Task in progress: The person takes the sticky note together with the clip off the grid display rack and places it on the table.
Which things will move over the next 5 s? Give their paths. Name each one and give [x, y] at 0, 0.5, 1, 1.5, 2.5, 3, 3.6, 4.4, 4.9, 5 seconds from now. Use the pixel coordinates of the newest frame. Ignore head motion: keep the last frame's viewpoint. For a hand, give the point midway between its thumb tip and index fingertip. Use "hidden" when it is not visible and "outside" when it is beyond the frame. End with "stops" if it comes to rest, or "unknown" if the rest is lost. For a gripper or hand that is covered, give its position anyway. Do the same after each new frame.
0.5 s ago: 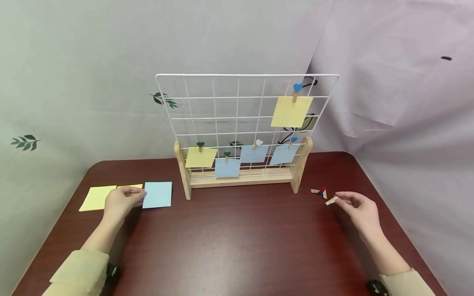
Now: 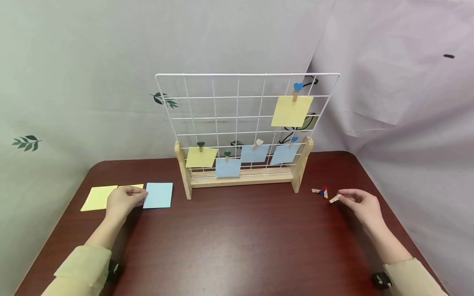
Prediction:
left hand: [139, 196] [137, 196] [137, 196] [137, 196] [134, 194] [138, 190] [151, 189] [174, 185] [191, 184] [194, 184]
right hand: [339, 196] [337, 195] [335, 195] [335, 196] [335, 193] [337, 193] [341, 193] [336, 186] [328, 181] [325, 179]

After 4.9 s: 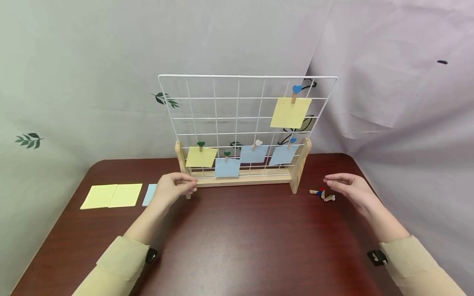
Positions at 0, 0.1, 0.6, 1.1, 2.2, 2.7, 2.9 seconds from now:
left hand: [191, 183] [194, 183] [210, 181] [223, 174] [247, 143] [256, 136] [260, 132]
right hand: [325, 182] [323, 180] [318, 175] [313, 169] [303, 149] [300, 140] [299, 137]

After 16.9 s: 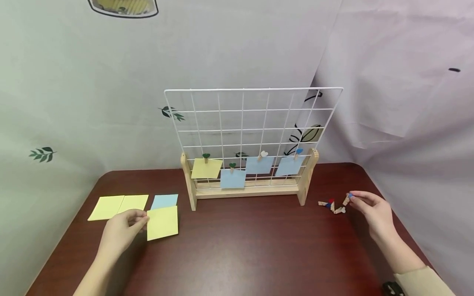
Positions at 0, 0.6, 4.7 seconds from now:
yellow sticky note: [162, 223] [138, 231] [86, 242]
wooden clip with blue heart: [347, 199] [357, 204] [353, 211]
left hand: [141, 221] [114, 228] [64, 231]
right hand: [349, 196] [359, 202] [357, 206]

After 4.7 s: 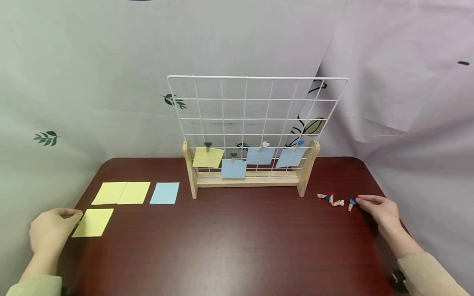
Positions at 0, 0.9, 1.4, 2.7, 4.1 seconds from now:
left hand: [68, 215] [107, 205] [126, 204] [166, 196] [198, 182]
right hand: [356, 200] [352, 198] [342, 197] [310, 195] [276, 180]

